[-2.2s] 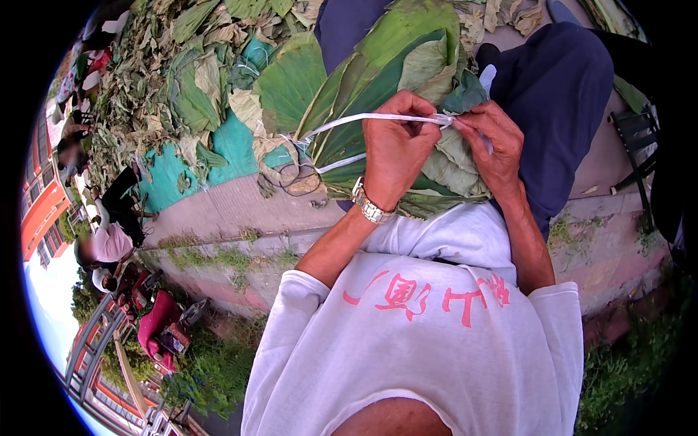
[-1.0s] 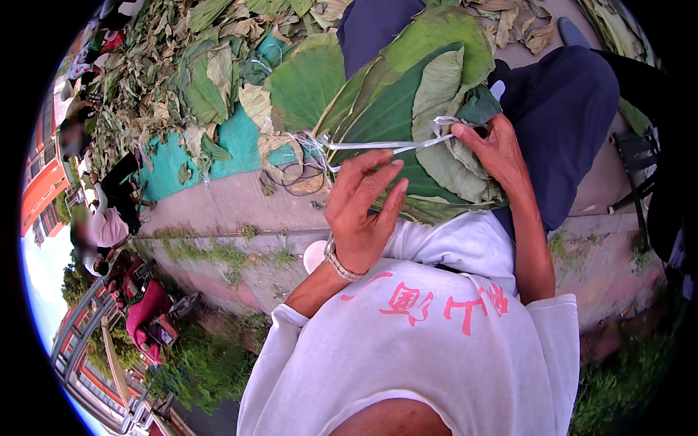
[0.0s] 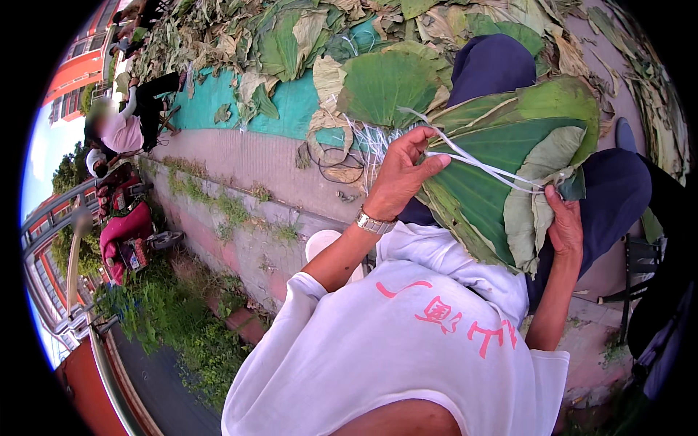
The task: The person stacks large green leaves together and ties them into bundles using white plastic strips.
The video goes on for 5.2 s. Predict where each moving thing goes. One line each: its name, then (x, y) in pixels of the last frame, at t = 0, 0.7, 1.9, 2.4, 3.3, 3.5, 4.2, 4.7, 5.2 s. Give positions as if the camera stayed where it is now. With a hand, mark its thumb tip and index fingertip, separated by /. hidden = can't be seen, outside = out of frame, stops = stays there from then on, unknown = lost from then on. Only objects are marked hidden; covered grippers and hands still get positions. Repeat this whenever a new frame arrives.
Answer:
tied bundle of green lotus leaves: (504, 169) (509, 160) (512, 162) (556, 169) (529, 318) (527, 312) (527, 312) hidden hidden
white plastic tying strip: (480, 166) (459, 162) (499, 161) (507, 155) (536, 301) (530, 293) hidden hidden hidden
left hand: (452, 160)/(447, 132) (441, 146)/(445, 132) (408, 190)/(406, 159) (443, 177)/(440, 131) (562, 233)/(575, 215) (567, 232)/(577, 216) (385, 95)/(385, 87) (392, 138)/(393, 140) (413, 118)/(421, 128)
right hand: (552, 188)/(555, 169) (568, 198)/(567, 181) (577, 171)/(581, 151) (618, 208)/(636, 191) (535, 338)/(538, 336) (513, 340)/(515, 342) (613, 263)/(621, 256) (629, 230)/(639, 224) (634, 236)/(643, 233)

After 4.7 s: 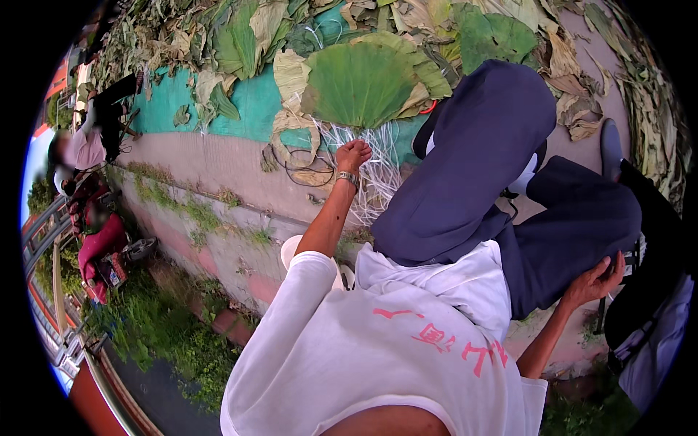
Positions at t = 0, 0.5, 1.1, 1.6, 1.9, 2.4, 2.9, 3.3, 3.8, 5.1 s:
round green lotus leaf with pale underside: (360, 83) (359, 85) (352, 78) (341, 68) (322, 52) outside hidden (635, 150) (538, 137) (571, 132)
dark green and brown folded leaves: hidden hidden hidden hidden hidden (211, 10) hidden (505, 48) (383, 92) (423, 107)
wrinkled green folded lotus leaf: hidden hidden hidden hidden hidden hidden hidden (586, 25) (434, 72) (538, 66)
left hand: (361, 139)/(363, 140) (383, 112)/(392, 122) (373, 104)/(377, 104) (345, 88)/(343, 85) (312, 64)/(299, 58) (479, 97)/(456, 54) (620, 258)/(671, 203) (519, 204)/(533, 117) (450, 208)/(442, 137) (457, 199)/(453, 149)
right hand: (611, 258)/(622, 252) (614, 262)/(624, 258) (616, 259)/(626, 255) (614, 256)/(624, 250) (612, 243)/(622, 238) (548, 230)/(663, 134) unknown

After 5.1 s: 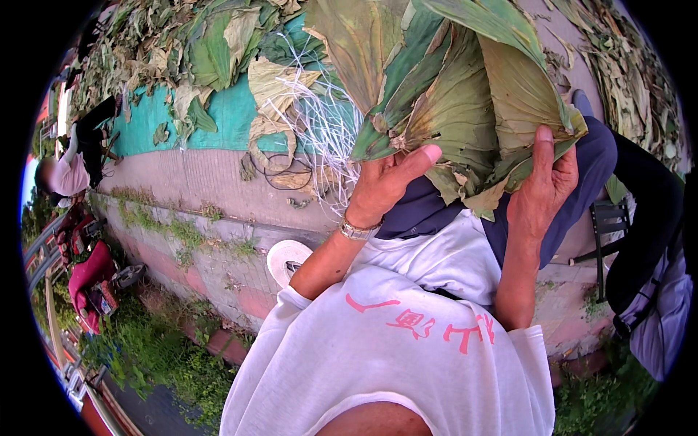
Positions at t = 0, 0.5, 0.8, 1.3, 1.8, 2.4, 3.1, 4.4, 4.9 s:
round green lotus leaf with pale underside: (529, 76) (477, 72) (479, 75) (530, 94) (499, 75) hidden hidden hidden hidden
dark green and brown folded leaves: (387, 71) (390, 129) (396, 122) (399, 94) (410, 96) (426, 93) (422, 80) (433, 88) (434, 82)
large olive lotus leaf with brown edge: (458, 114) (474, 107) (485, 103) (502, 95) (534, 94) (566, 94) (535, 72) (578, 90) (574, 90)
wrinkled green folded lotus leaf: (485, 22) (384, 58) (386, 57) (406, 48) (426, 40) hidden hidden hidden hidden
left hand: (431, 151)/(420, 107) (432, 172)/(434, 126) (437, 167)/(441, 129) (430, 159)/(431, 132) (444, 155)/(440, 152) (410, 133)/(404, 101) (415, 144)/(412, 109) (404, 129)/(403, 141) (398, 129)/(391, 117)
right hand: (541, 131)/(542, 112) (442, 168)/(471, 128) (452, 162)/(474, 127) (524, 148)/(518, 144) (465, 157)/(487, 128) (578, 146)/(578, 140) (527, 144)/(540, 131) (598, 147)/(603, 139) (587, 148)/(590, 141)

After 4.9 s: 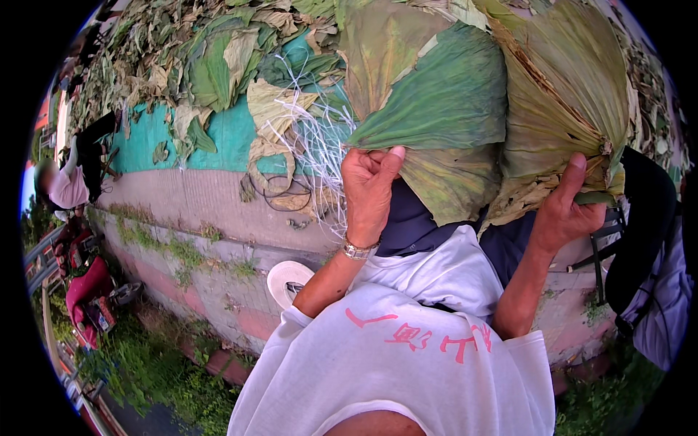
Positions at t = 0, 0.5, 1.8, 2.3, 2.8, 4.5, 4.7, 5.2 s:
dark green and brown folded leaves: (431, 104) (427, 102) (431, 109) (394, 109) (386, 106) (309, 124) (317, 120) (317, 120)
large olive lotus leaf with brown edge: (562, 104) (551, 105) (517, 99) hidden hidden (565, 104) (560, 113) (578, 128)
left hand: (398, 150)/(391, 139) (400, 147)/(348, 105) (414, 162)/(409, 137) (422, 164)/(414, 142) (419, 153)/(413, 143) (294, 170)/(286, 166) (317, 140)/(313, 129) (556, 223)/(547, 135)
right hand: (577, 157)/(579, 150) (559, 153)/(561, 147) (522, 148)/(523, 149) (456, 161)/(470, 138) (444, 169)/(457, 131) (622, 156)/(629, 147) (599, 160)/(602, 150) (585, 193)/(578, 170)

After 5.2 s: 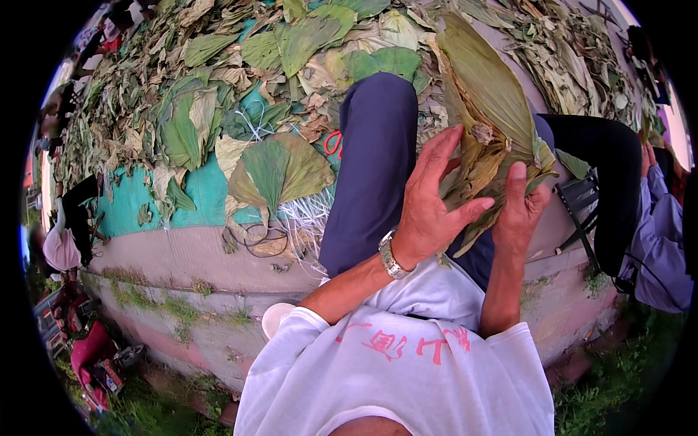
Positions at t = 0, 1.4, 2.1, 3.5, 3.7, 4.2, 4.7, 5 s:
round green lotus leaf with pale underside: hidden (504, 93) (449, 96) (432, 39) (346, 29) (329, 55) (351, 45) (376, 52)
large olive lotus leaf with brown edge: (491, 109) (263, 139) (240, 137) (253, 130) (261, 143) (258, 164) (265, 149) (226, 140)
wrinkled green folded lotus leaf: hidden (461, 115) (423, 120) (380, 60) (249, 14) (217, 57) (254, 32) (441, 81)
left hand: (493, 204)/(458, 126) (172, 187)/(154, 172) (151, 204)/(143, 192) (244, 199)/(192, 175) (271, 203)/(234, 169) (293, 198)/(269, 168) (251, 194)/(219, 163) (148, 221)/(134, 202)
right hand: (514, 166)/(505, 149) (495, 145)/(488, 138) (458, 158)/(455, 155) (422, 136)/(426, 92) (352, 165)/(356, 101) (324, 211)/(330, 120) (394, 155)/(384, 116) (506, 125)/(492, 129)

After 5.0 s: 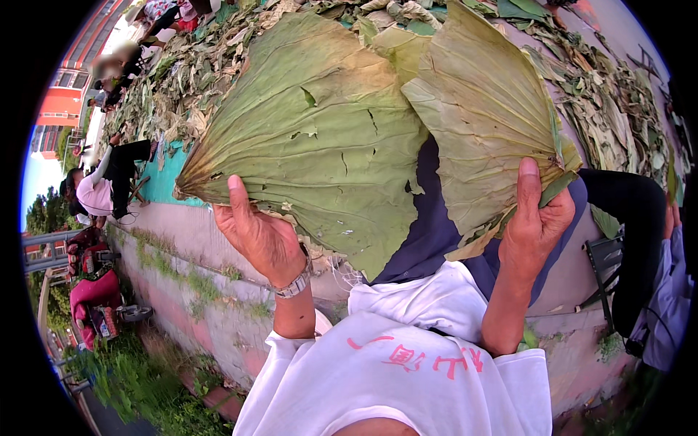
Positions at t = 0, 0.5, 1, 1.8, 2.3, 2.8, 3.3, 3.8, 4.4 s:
round green lotus leaf with pale underside: (442, 97) (468, 112) (492, 127) (475, 172) (518, 169) (549, 168) (531, 182) (486, 132) (446, 181)
large olive lotus leaf with brown edge: (316, 136) (298, 164) (438, 124) (327, 136) (406, 81) (370, 111) (377, 134) (347, 177) (362, 179)
wrinkled green folded lotus leaf: (485, 125) (519, 144) (470, 106) (407, 128) (341, 142) (309, 161) (311, 166) (263, 168) (246, 173)
left hand: (234, 178)/(222, 160) (223, 207)/(217, 196) (439, 191)/(412, 147) (365, 164)/(349, 151) (276, 147)/(267, 129) (243, 171)/(235, 156) (253, 175)/(245, 160) (202, 191)/(205, 174) (179, 217)/(197, 186)
right hand: (529, 163)/(519, 167) (562, 171)/(552, 163) (465, 180)/(459, 164) (514, 175)/(477, 158) (585, 193)/(579, 168) (643, 205)/(642, 184) (625, 183)/(616, 164) (510, 198)/(511, 164) (380, 238)/(387, 212)

